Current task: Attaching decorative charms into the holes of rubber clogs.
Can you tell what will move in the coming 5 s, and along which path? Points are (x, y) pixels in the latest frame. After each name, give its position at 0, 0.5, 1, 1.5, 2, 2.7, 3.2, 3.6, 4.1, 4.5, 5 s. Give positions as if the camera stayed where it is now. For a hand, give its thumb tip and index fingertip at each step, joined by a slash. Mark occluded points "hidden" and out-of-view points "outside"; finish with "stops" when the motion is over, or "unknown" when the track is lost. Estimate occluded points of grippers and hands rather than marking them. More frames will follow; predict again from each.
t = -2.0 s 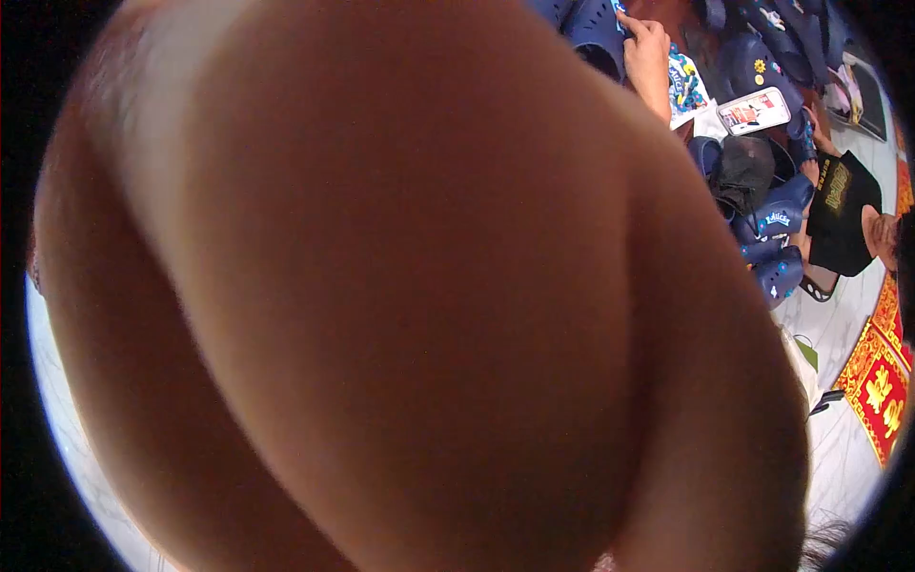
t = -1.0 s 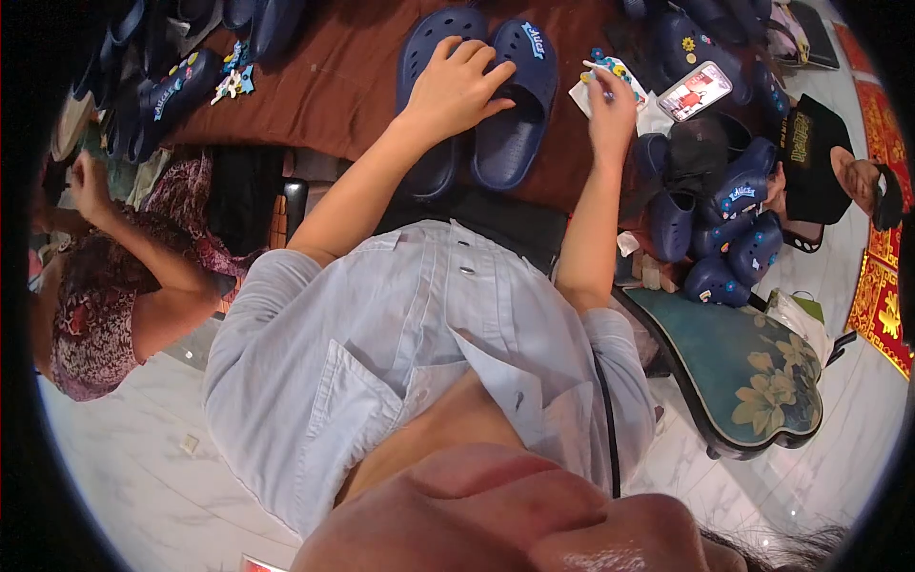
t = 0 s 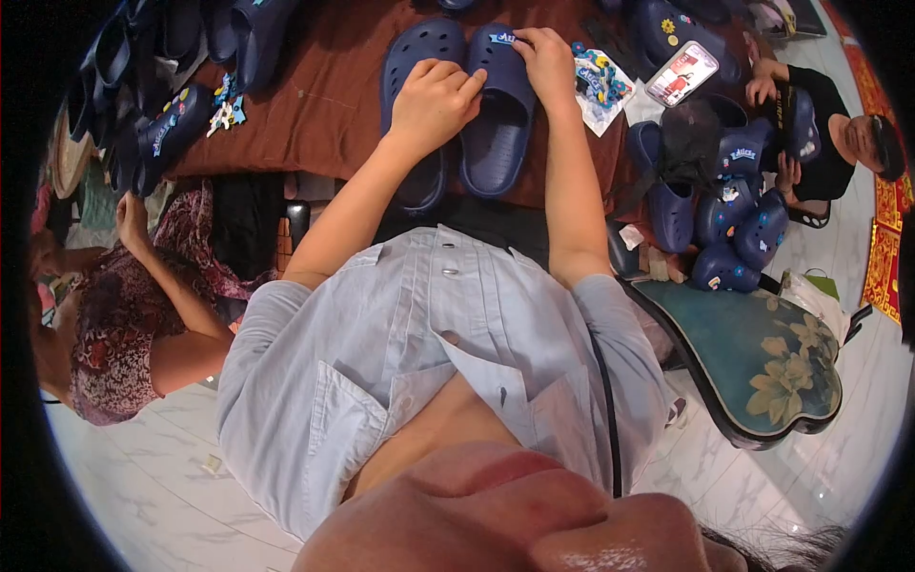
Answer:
small whitish charm: hidden hidden hidden (593, 105) (538, 78) (534, 67) (532, 62) (544, 67) (531, 72) stops
right hand: (514, 44)/(518, 36) (596, 81)/(597, 75) (607, 115)/(614, 110) (593, 111)/(598, 107) (543, 88)/(546, 80) (539, 75)/(543, 69) (537, 71)/(542, 63) (547, 75)/(552, 69) (538, 85)/(540, 77) stops

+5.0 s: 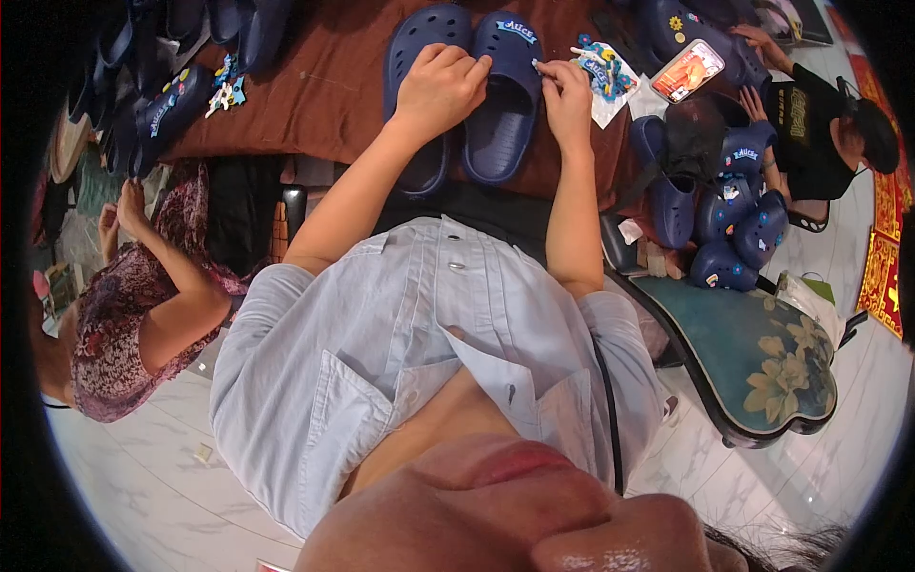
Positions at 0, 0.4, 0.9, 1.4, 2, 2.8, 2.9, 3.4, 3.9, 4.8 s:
blue Alice name charm: hidden hidden (613, 80) (603, 78) (605, 77) (528, 42) (515, 38) (495, 37) stops
right hand: (545, 81)/(541, 69) (546, 83)/(537, 69) (627, 98)/(628, 88) (604, 88)/(613, 75) (606, 76)/(612, 73) (543, 42)/(549, 39) (534, 37)/(539, 35) (510, 36)/(524, 37) (505, 30)/(522, 34) (499, 34)/(519, 37)

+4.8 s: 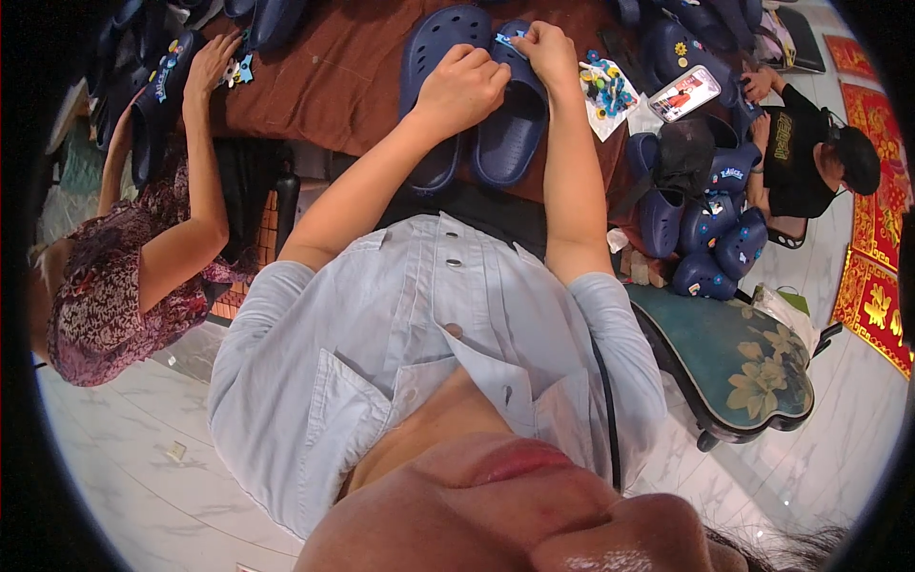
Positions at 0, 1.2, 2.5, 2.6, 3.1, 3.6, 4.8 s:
left hand: (496, 87)/(505, 71) (494, 85)/(503, 70) (499, 90)/(498, 84) (499, 90)/(497, 85) (498, 90)/(494, 86) (497, 89)/(493, 86) (490, 88)/(499, 67)
right hand: (510, 42)/(528, 47) (601, 113)/(609, 110) (559, 91)/(557, 89) (558, 90)/(557, 89) (540, 89)/(552, 89) (536, 89)/(548, 91) (585, 83)/(584, 84)

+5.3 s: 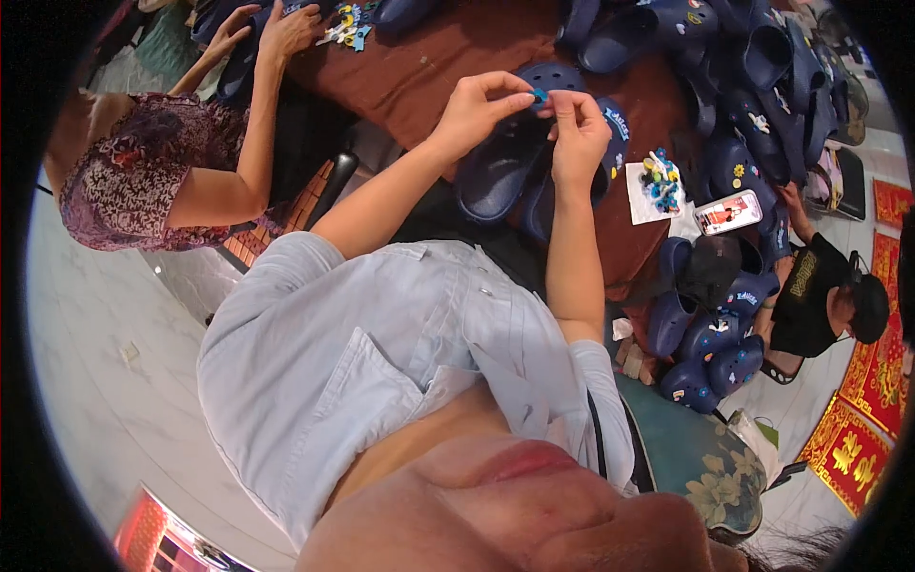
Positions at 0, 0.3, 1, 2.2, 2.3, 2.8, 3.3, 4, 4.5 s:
navy rubber clog: (512, 143) (513, 139) (515, 142) (507, 166) (511, 167) (501, 158) (515, 141) stops
blue flower charm: (539, 96) (509, 57) (535, 75) hidden hidden hidden (537, 78) stops
ringed planet charm: hidden hidden hidden hidden hidden (672, 134) (564, 54) (576, 90) (570, 87)
left hand: (530, 100)/(529, 93) (509, 63)/(505, 57) (527, 83)/(534, 75) (630, 172)/(646, 175) (627, 170)/(646, 172) (670, 125)/(667, 120) (568, 61)/(569, 59) (575, 92)/(571, 83) (572, 94)/(558, 61)
right hand: (554, 95)/(555, 96) (526, 126)/(545, 105) (534, 128)/(543, 105) (523, 118)/(534, 95) (525, 117)/(537, 95) (510, 122)/(520, 99) (533, 128)/(540, 106) stops

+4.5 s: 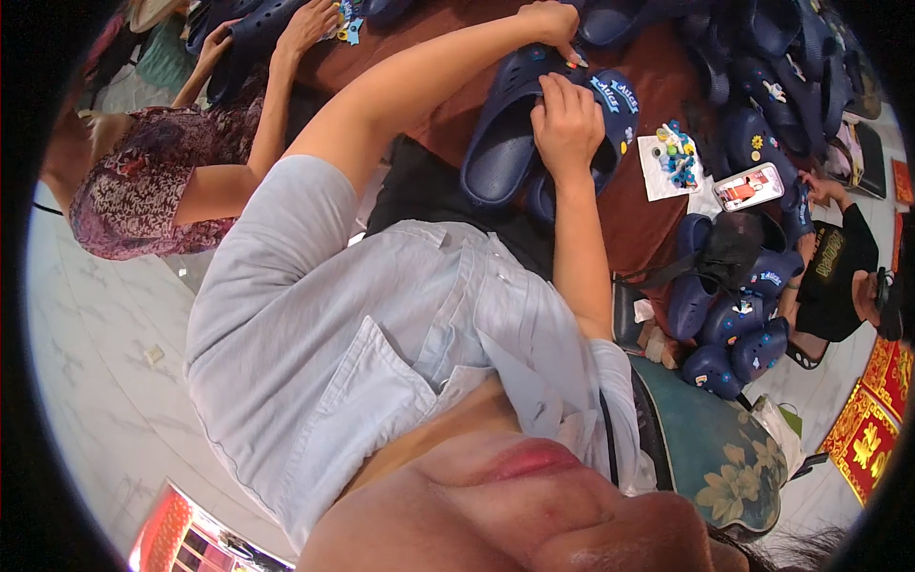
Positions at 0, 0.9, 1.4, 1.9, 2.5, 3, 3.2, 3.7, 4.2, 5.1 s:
navy rubber clog: (512, 122) (524, 126) (533, 130) (532, 126) (514, 117) (523, 119) stops
small round yellowish charm: hidden hidden hidden hidden hidden hidden hidden (615, 91) (582, 87) (564, 84)
left hand: (578, 69)/(561, 37) (568, 64)/(566, 54) (556, 52)/(559, 54) (552, 57)/(556, 39) (566, 52)/(561, 28) (489, 48)/(486, 29) (492, 54)/(493, 37) (510, 61)/(513, 50) (513, 62)/(519, 52) (519, 66)/(521, 56)
right hand: (542, 103)/(545, 79) (536, 103)/(542, 82) (532, 104)/(536, 81) (528, 101)/(535, 79) (630, 116)/(639, 107) (663, 157)/(668, 148) (661, 157)/(669, 150) (631, 102)/(636, 100) (594, 95)/(603, 94) (593, 103)/(581, 90)

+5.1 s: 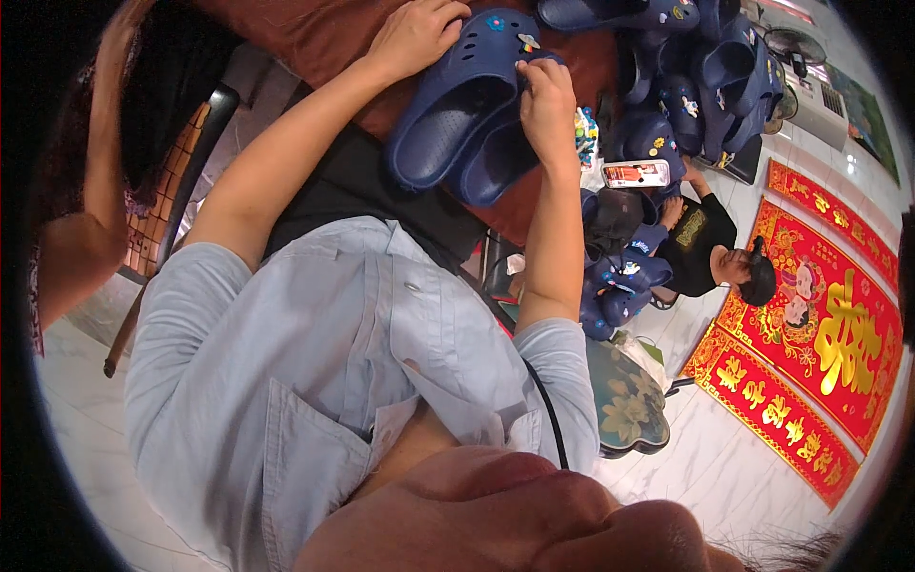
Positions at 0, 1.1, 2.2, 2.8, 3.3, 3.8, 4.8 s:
navy rubber clog: (462, 93) (462, 93) (462, 93) (459, 87) (456, 88) (456, 87) (461, 69)
small pale blue charm: hidden (571, 152) (478, 91) (447, 23) (468, 39) (472, 43) (458, 42)
left hand: (461, 24)/(467, 13) (434, 13)/(445, 2) (464, 106)/(478, 83) (447, 27)/(444, 20) (463, 47)/(461, 36) (435, 55)/(469, 44) (470, 137)/(513, 118)
right hand: (530, 84)/(521, 67) (567, 159)/(574, 152) (484, 104)/(489, 100) (487, 89)/(515, 73) (482, 88)/(511, 69) (480, 90)/(511, 69) (543, 157)/(547, 151)

